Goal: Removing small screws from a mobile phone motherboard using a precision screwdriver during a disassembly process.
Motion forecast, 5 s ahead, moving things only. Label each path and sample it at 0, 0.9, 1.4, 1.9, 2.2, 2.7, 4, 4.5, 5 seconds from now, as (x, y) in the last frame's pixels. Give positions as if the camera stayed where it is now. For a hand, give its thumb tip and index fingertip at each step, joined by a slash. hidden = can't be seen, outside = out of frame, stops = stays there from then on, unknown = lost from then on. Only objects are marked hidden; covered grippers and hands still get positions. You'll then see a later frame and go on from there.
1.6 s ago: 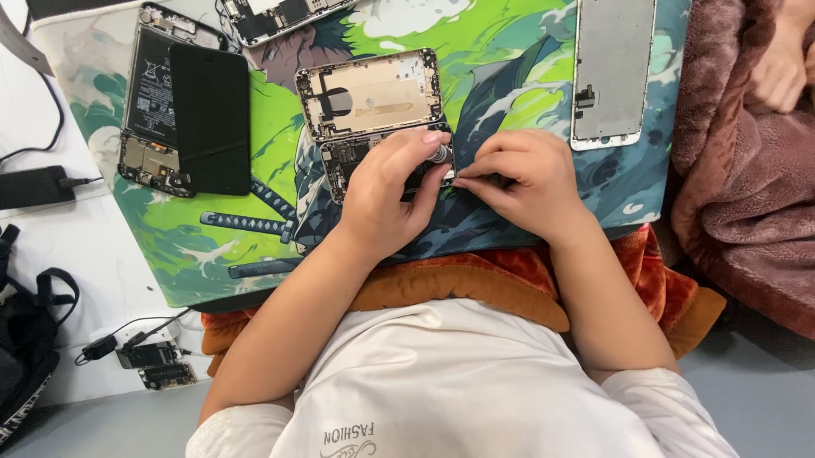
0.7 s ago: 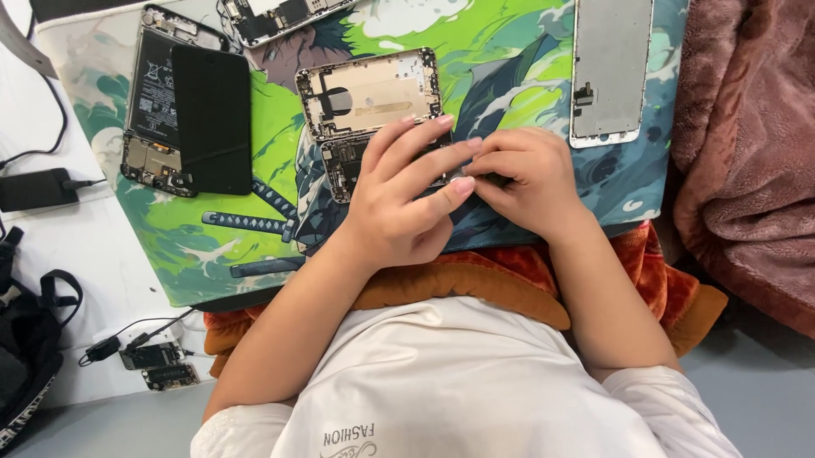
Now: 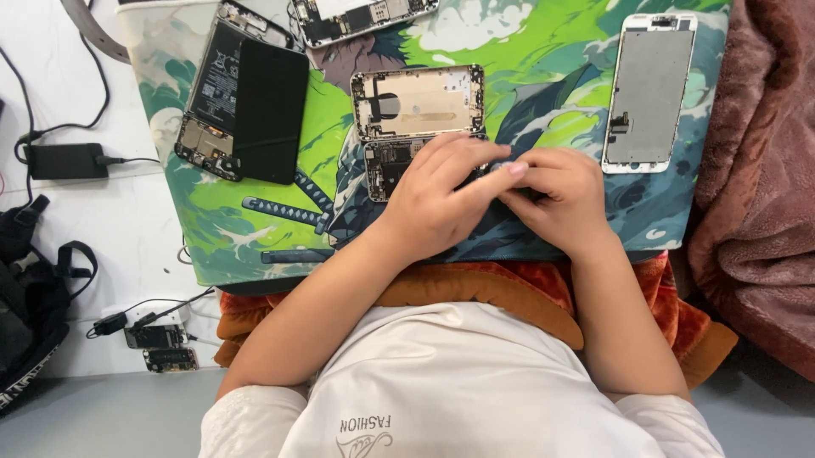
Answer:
silver precision screwdriver: (490, 169) (485, 162) (475, 145) (467, 134) (464, 136) stops
left hand: (487, 182)/(526, 167) (486, 172)/(495, 140) (477, 161)/(469, 116) (480, 154)/(461, 102) (476, 157)/(461, 106) stops
right hand: (496, 175)/(501, 186) (494, 177)/(497, 186) (492, 178)/(493, 184) (483, 185)/(499, 192) stops

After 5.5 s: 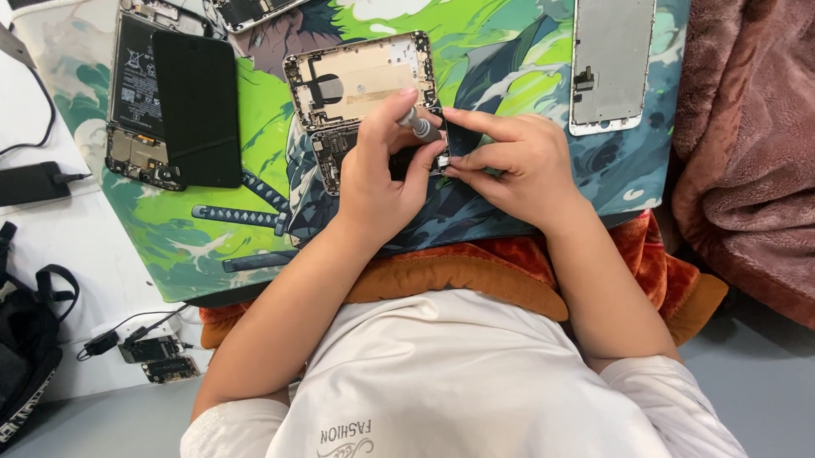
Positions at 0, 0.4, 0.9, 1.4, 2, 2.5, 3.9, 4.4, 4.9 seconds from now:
silver precision screwdriver: (420, 127) (423, 129) (421, 129) (432, 144) (434, 149) (432, 151) (423, 154) (431, 160) (438, 166)
left hand: (436, 139)/(409, 89) (439, 142)/(415, 92) (437, 140)/(411, 94) (450, 154)/(423, 110) (456, 157)/(430, 117) (453, 157)/(429, 122) (436, 163)/(422, 129) (436, 180)/(469, 170) (421, 192)/(462, 171)
right hand: (452, 157)/(454, 166) (453, 158)/(456, 167) (454, 157)/(456, 164) (457, 146)/(458, 149) (459, 145)/(458, 147) (461, 144)/(459, 146) (457, 151)/(458, 158) (456, 157)/(465, 167) (457, 156)/(462, 168)

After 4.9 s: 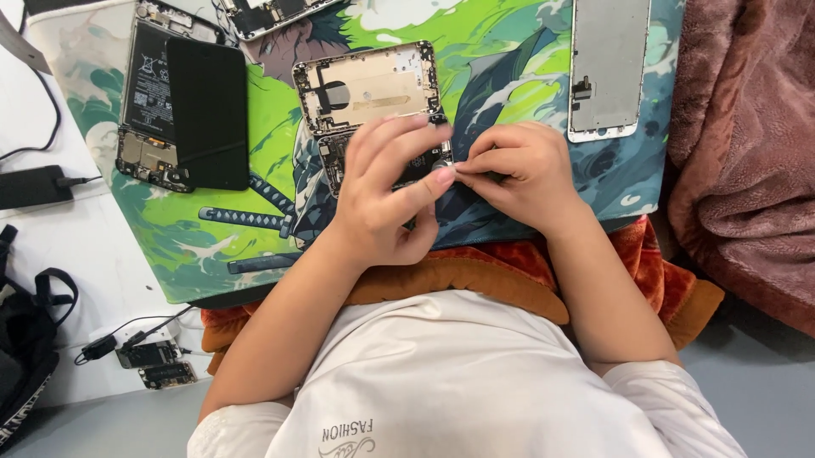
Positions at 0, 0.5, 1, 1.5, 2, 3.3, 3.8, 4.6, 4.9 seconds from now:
left hand: (423, 195)/(464, 173) (436, 168)/(444, 136) (440, 164)/(443, 135) (438, 176)/(461, 155) (439, 167)/(425, 129) (422, 200)/(465, 194) (425, 201)/(476, 191) (435, 200)/(458, 172) (440, 176)/(456, 156)
right hand: (458, 161)/(463, 172) (455, 160)/(462, 172) (454, 159)/(462, 173) (457, 160)/(462, 171) (453, 159)/(460, 171) (487, 133)/(488, 135) (466, 149)/(468, 151) (458, 156)/(463, 165) (458, 154)/(461, 163)

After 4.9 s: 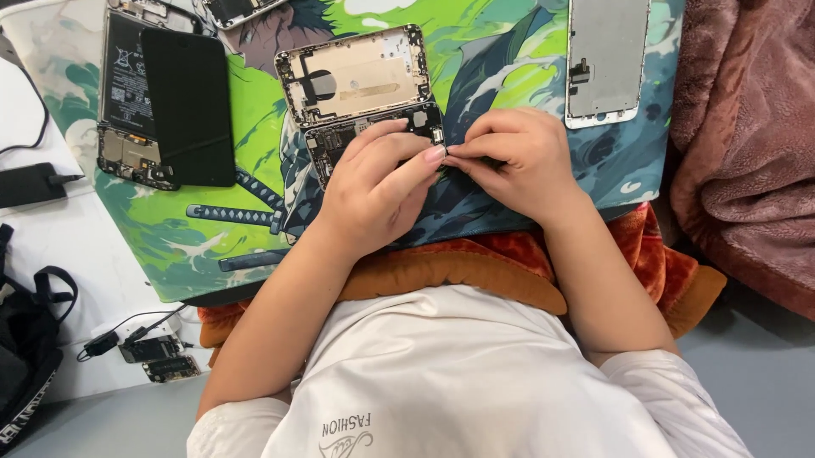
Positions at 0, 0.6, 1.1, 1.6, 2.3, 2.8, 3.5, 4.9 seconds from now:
silver precision screwdriver: hidden (417, 153) (446, 152) (430, 145) (256, 119) (196, 87) (223, 91) (335, 81)
left hand: (431, 169)/(446, 148) (428, 165)/(414, 129) (450, 166)/(448, 149) (445, 153)/(417, 125) (294, 117)/(180, 111) (207, 92)/(132, 76) (252, 97)/(154, 77) (313, 106)/(292, 90)
right hand: (451, 144)/(454, 153) (448, 150)/(454, 160) (498, 108)/(491, 113) (460, 137)/(463, 140) (452, 114)/(443, 122) (352, 97)/(363, 94) (386, 64)/(387, 66) (434, 26)/(412, 73)

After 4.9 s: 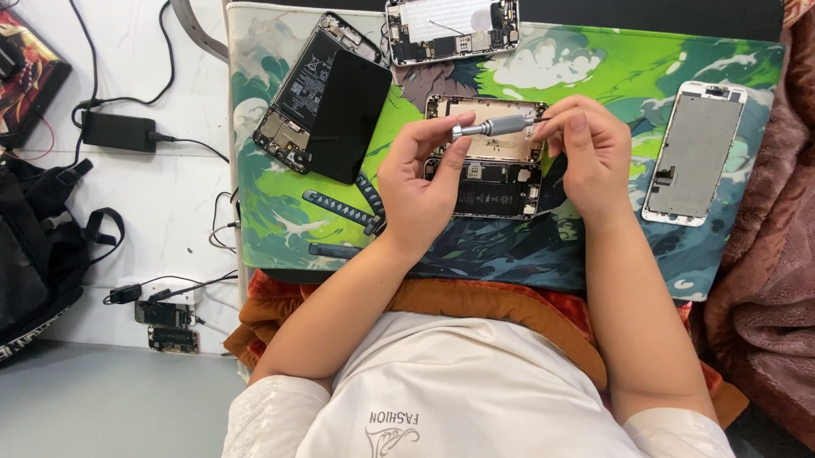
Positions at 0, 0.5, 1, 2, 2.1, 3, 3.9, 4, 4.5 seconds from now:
silver precision screwdriver: (494, 126) (490, 134) (492, 130) (491, 130) (490, 133) (486, 131) (488, 139) (485, 138) (477, 134)
left hand: (467, 139)/(457, 123) (463, 135)/(455, 120) (461, 134)/(450, 120) (455, 136)/(448, 125) (456, 133)/(445, 120) (454, 132)/(444, 117) (489, 150)/(490, 117) (486, 148)/(483, 116) (483, 146)/(470, 112)
right hand: (574, 107)/(536, 136) (535, 122)/(529, 138) (547, 112)/(536, 140) (532, 127)/(535, 126) (540, 118)/(532, 138) (531, 125)/(530, 127) (530, 126)/(522, 124) (517, 139)/(511, 134) (502, 147)/(503, 147)

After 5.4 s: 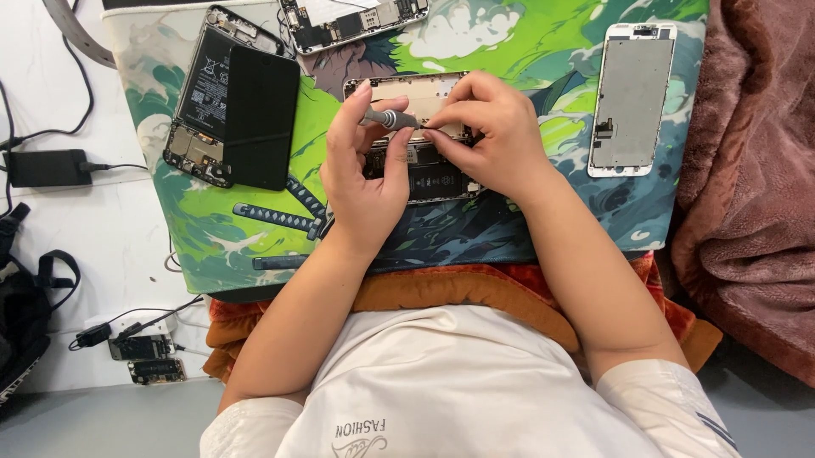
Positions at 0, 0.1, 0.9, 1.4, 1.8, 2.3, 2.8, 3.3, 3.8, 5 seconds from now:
silver precision screwdriver: (391, 118) (392, 120) (379, 120) (408, 133) (426, 137) (442, 147) (454, 149) hidden hidden (394, 110)
left hand: (405, 130)/(369, 95) (404, 130)/(370, 96) (397, 133)/(349, 103) (422, 145)/(394, 114) (433, 147)/(421, 120) (449, 159)/(442, 132) (454, 161)/(458, 136) (462, 161)/(489, 171) (497, 172)/(479, 178) (409, 127)/(381, 89)
right hand: (426, 126)/(429, 125) (426, 126)/(428, 124) (439, 124)/(438, 111) (468, 130)/(490, 124) (465, 144)/(491, 130) (462, 143)/(488, 128) (464, 140)/(485, 130) (469, 136)/(482, 129) (465, 141)/(484, 130) (464, 127)/(482, 126)

